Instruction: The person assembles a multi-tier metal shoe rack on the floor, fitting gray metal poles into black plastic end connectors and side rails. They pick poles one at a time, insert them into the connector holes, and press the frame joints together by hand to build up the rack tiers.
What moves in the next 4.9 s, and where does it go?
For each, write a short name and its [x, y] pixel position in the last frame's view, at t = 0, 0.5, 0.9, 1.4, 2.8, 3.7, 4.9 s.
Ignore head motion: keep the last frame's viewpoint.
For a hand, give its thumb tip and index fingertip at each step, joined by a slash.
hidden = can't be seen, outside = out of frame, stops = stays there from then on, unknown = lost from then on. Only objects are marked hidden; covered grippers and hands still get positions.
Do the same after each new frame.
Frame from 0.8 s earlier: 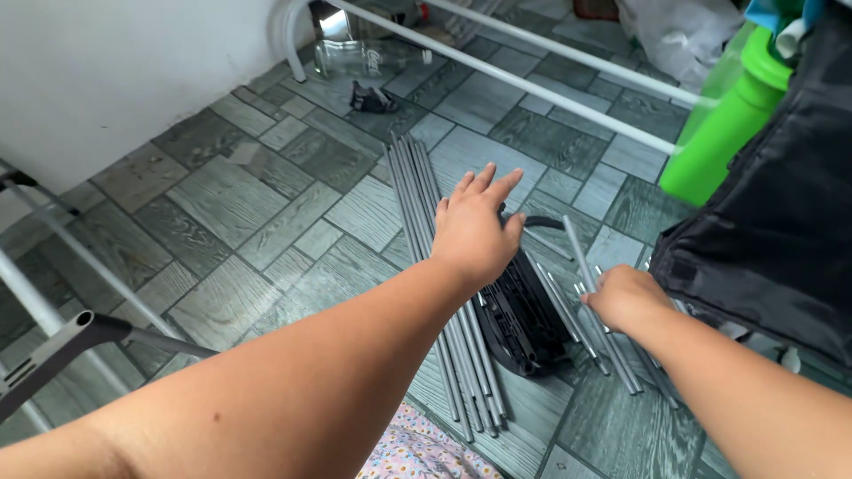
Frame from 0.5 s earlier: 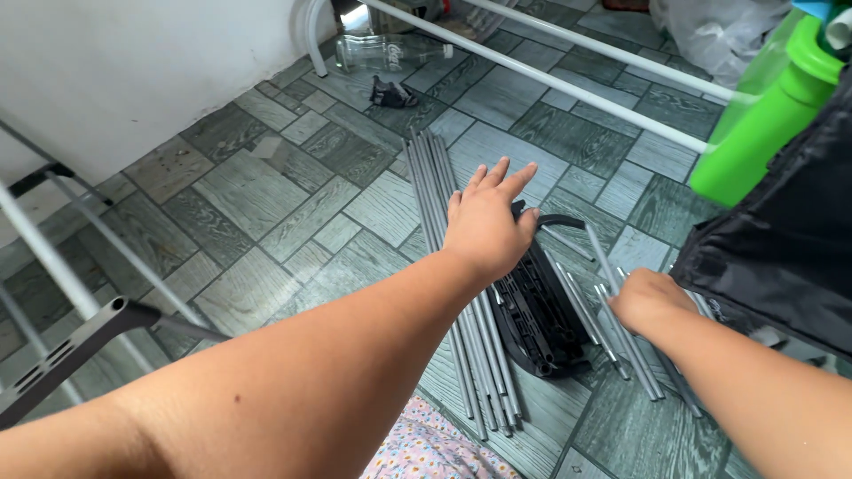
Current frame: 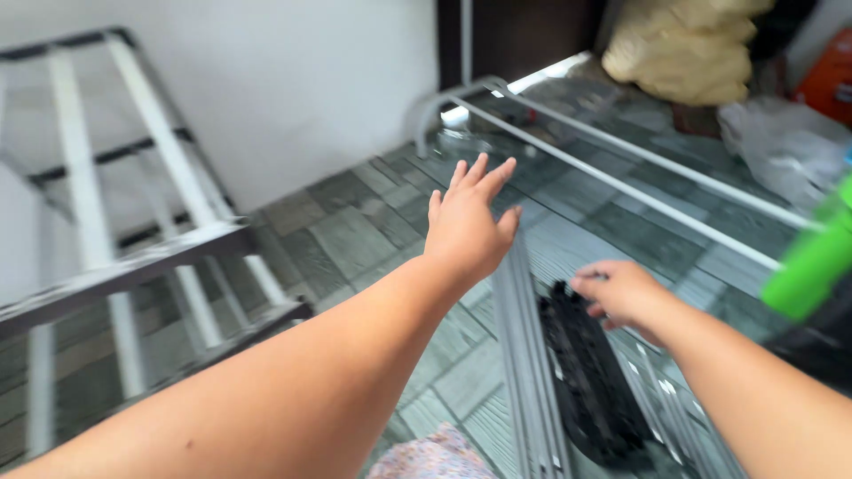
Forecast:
gray metal shoe rack with black connectors: [126, 253] [126, 253] [177, 261] [305, 233] [318, 210] [271, 213] [244, 226]
left hand: [515, 214]/[509, 161] outside outside/[23, 248] [107, 209]/[129, 217] [28, 218]/outside outside [142, 261]/[159, 254]
right hand: [573, 285]/[572, 283] [249, 329]/[262, 352] [292, 301]/[291, 305] [479, 209]/[473, 212] [346, 168]/[376, 159] [297, 94]/[294, 119] [51, 253]/[125, 258]

